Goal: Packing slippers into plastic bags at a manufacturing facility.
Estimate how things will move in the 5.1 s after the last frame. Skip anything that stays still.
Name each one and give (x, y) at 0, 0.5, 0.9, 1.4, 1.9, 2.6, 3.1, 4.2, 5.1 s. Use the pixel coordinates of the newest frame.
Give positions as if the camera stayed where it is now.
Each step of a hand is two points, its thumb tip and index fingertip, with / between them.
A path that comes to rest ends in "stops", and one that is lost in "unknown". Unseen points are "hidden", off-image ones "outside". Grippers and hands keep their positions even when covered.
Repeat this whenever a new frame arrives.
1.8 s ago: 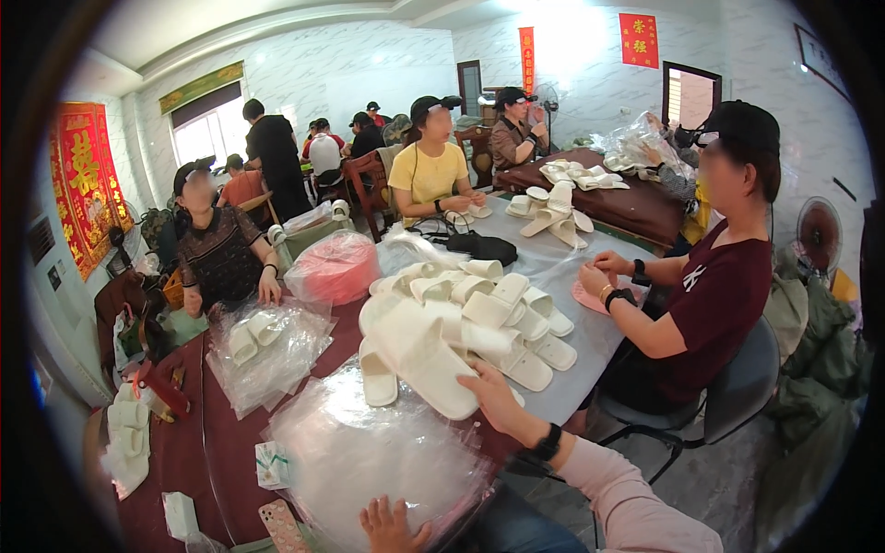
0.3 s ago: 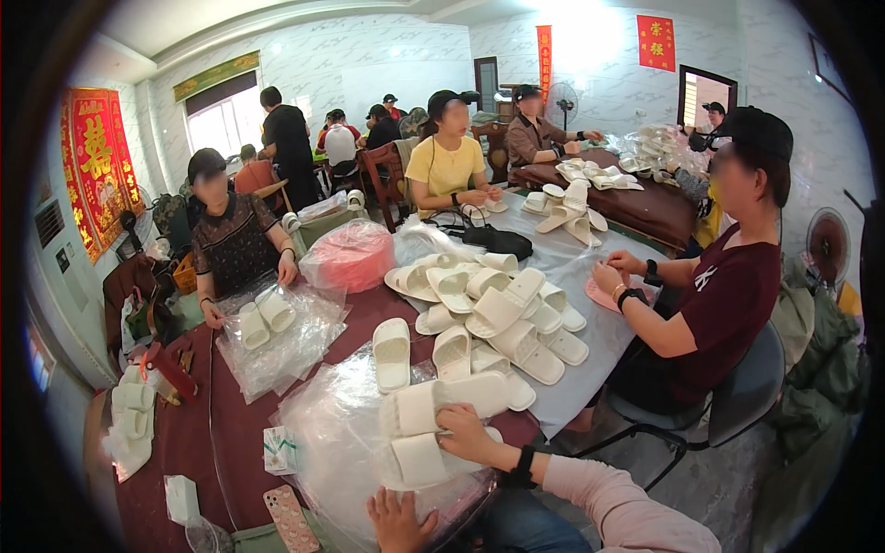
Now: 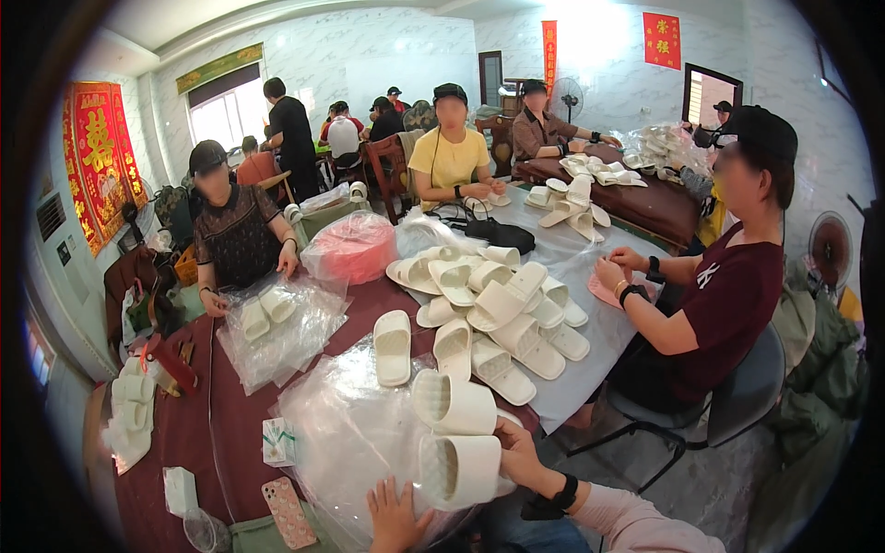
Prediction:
pair of white slippers: (459, 435) (463, 485) (458, 508) (488, 524) (487, 488) (483, 474) (448, 465) (409, 444) (402, 449)
clear plastic bag: (366, 435) (366, 435) (366, 435) (364, 443) (363, 441) (377, 457) (402, 457) (401, 454) (429, 447)
left hand: (432, 511)/(408, 484) (418, 519)/(408, 498) (417, 514)/(409, 491) (406, 483)/(411, 467) (400, 476)/(405, 462) (444, 499)/(438, 471) (497, 520)/(505, 493) (494, 529)/(504, 502) (459, 533)/(469, 509)
right hand: (477, 447)/(476, 427) (480, 480)/(471, 464) (476, 500)/(463, 489) (508, 515)/(494, 509) (500, 488)/(491, 478) (488, 481)/(483, 469) (456, 488)/(460, 467) (438, 503)/(417, 487) (449, 506)/(435, 491)

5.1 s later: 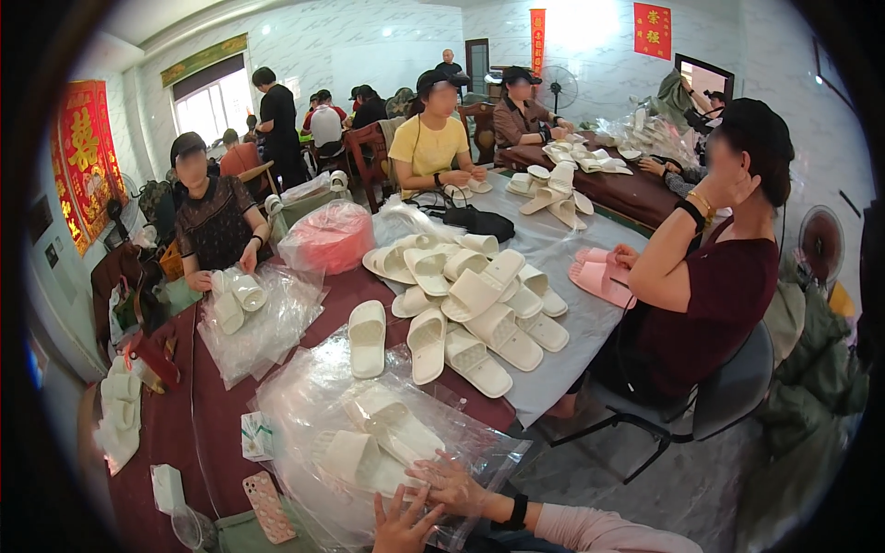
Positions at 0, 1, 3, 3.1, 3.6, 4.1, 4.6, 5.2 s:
pair of white slippers: (376, 442) (395, 446) outside outside hidden hidden hidden hidden
clear plastic bag: (384, 445) (387, 441) outside outside hidden hidden hidden hidden
left hand: (434, 528)/(443, 504) (403, 529)/(404, 506) outside outside outside (338, 535)/(307, 514) (378, 499)/(364, 481) (376, 498)/(360, 482)
right hand: (425, 500)/(409, 485) (423, 525)/(409, 477) outside/(348, 545) outside outside (440, 488)/(423, 469) (732, 328)/(755, 315) (807, 292)/(830, 285)

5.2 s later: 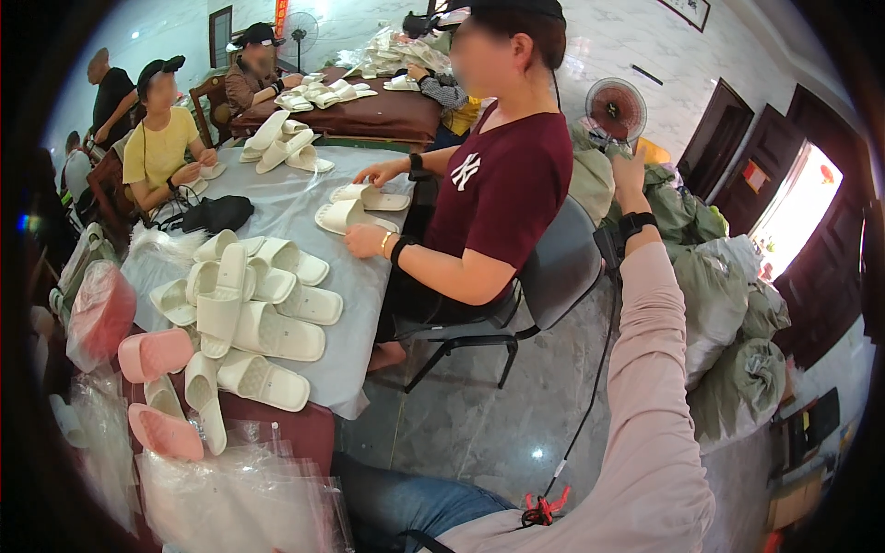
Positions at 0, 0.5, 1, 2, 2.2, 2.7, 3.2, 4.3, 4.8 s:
pair of white slippers: (224, 297) (224, 297) (224, 297) (224, 297) (224, 297) (228, 301) (238, 315) (300, 519) (339, 518)
left hand: outside/(274, 552) outside/(275, 552) outside/(276, 552) (319, 546)/(281, 540) (318, 546)/(281, 542) (322, 547)/(285, 543) (325, 548)/(286, 545) outside outside
right hand: (615, 156)/(645, 144) (598, 158)/(645, 152) (570, 170)/(589, 149) (344, 410)/(328, 407) (280, 419)/(261, 404) (232, 324)/(231, 284) (231, 319)/(237, 310) (276, 513)/(281, 517) (329, 533)/(330, 542)

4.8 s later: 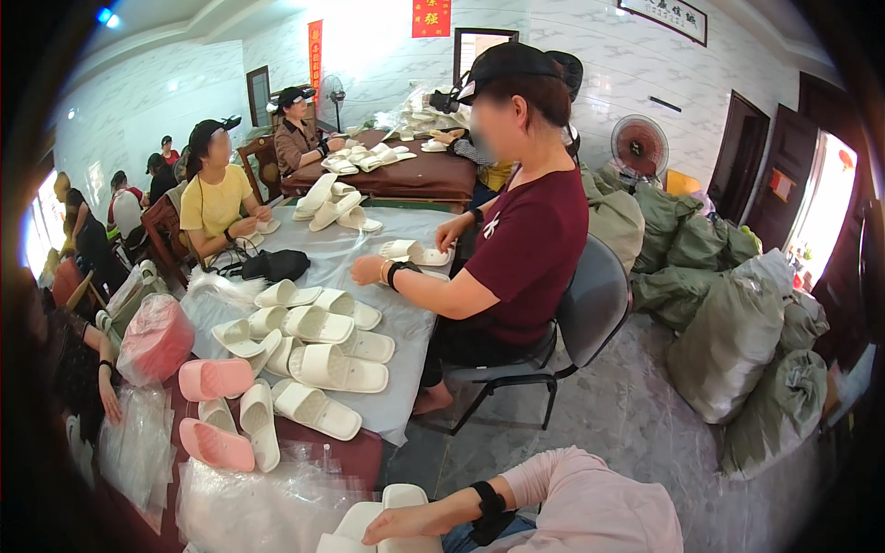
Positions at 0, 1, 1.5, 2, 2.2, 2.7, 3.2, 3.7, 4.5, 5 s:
pair of white slippers: (376, 525) (430, 316) (362, 441) (377, 504) (371, 504) (364, 510) (352, 521) (333, 519) (357, 509) (397, 493)
clear plastic bag: (263, 505) (263, 505) (263, 505) (265, 534) (268, 535) (264, 539) (267, 532) (255, 522) (272, 529) (270, 530)
left hand: outside outside outside/(310, 550) outside/(311, 538) (345, 552)/(319, 531) outside/(333, 532) (377, 551)/(357, 527) outside/(359, 541) outside/(330, 534) (315, 549)/(291, 527)
right hand: (364, 540)/(364, 551) (470, 311)/(448, 285) (409, 390)/(388, 416) (390, 483)/(391, 500) (390, 476)/(390, 494) (400, 498)/(386, 502) (383, 518)/(360, 524) (372, 535)/(353, 521) (371, 511)/(358, 511) (405, 483)/(407, 481)

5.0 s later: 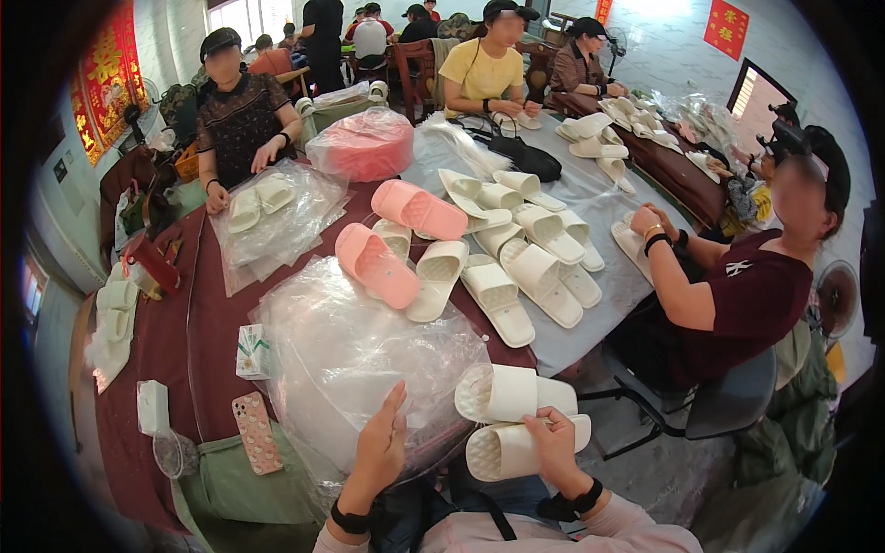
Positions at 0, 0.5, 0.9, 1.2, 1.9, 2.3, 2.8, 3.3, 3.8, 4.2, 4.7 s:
pair of white slippers: (519, 420) (503, 441) (502, 414) (494, 405) (451, 389) (445, 387) (470, 395) (471, 397) (468, 399) (447, 409) (458, 429)
clear plastic bag: (371, 371) (373, 371) (373, 368) (379, 355) (402, 314) (413, 294) (529, 439) (495, 415) (526, 426) (520, 429) (379, 368)
left hand: (403, 417)/(399, 383) (433, 427)/(431, 388) (438, 456)/(449, 413) (452, 455)/(459, 415) (437, 453)/(422, 418) (380, 434)/(357, 412) (391, 441)/(376, 417) (403, 458)/(376, 419) (442, 494)/(441, 459) (471, 501)/(484, 485) (329, 391)/(338, 388)
right hand: (527, 417)/(528, 416) (518, 431)/(518, 431) (504, 412)/(506, 412) (505, 407)/(486, 404) (438, 430)/(439, 400) (429, 428)/(428, 408) (434, 458)/(423, 447) (474, 391)/(483, 379) (473, 417)/(480, 402) (451, 427)/(453, 409) (470, 431)/(470, 417)

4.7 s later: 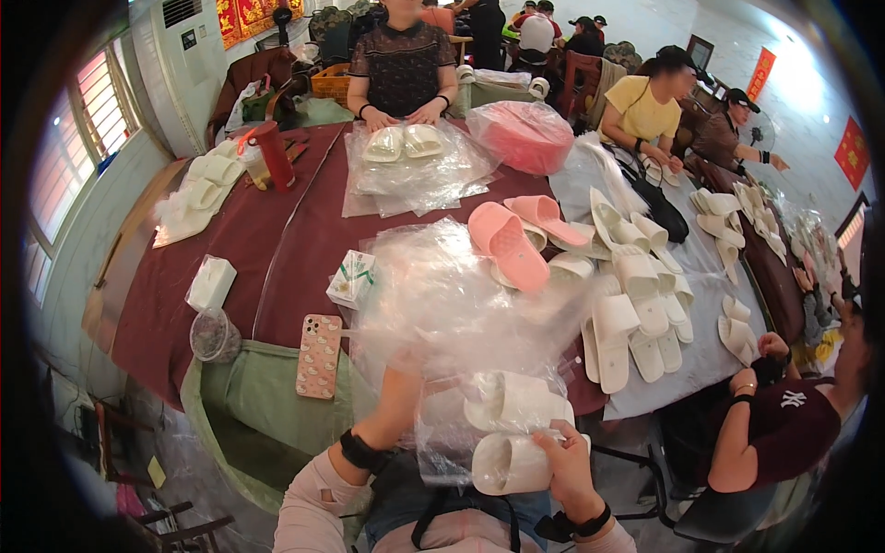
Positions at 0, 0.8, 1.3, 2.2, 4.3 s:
pair of white slippers: (523, 431) (524, 433) (530, 431) (515, 439) (568, 469)
clear plastic bag: (470, 346) (482, 374) (505, 378) (469, 361) (475, 346)
left hand: (424, 348)/(433, 349) (430, 365)/(441, 376) (451, 402)/(444, 369) (410, 341)/(392, 334) (500, 391)/(505, 356)
right hand: (534, 437)/(537, 425) (550, 435)/(552, 434) (532, 427)/(535, 429) (501, 442)/(505, 443) (590, 464)/(594, 462)

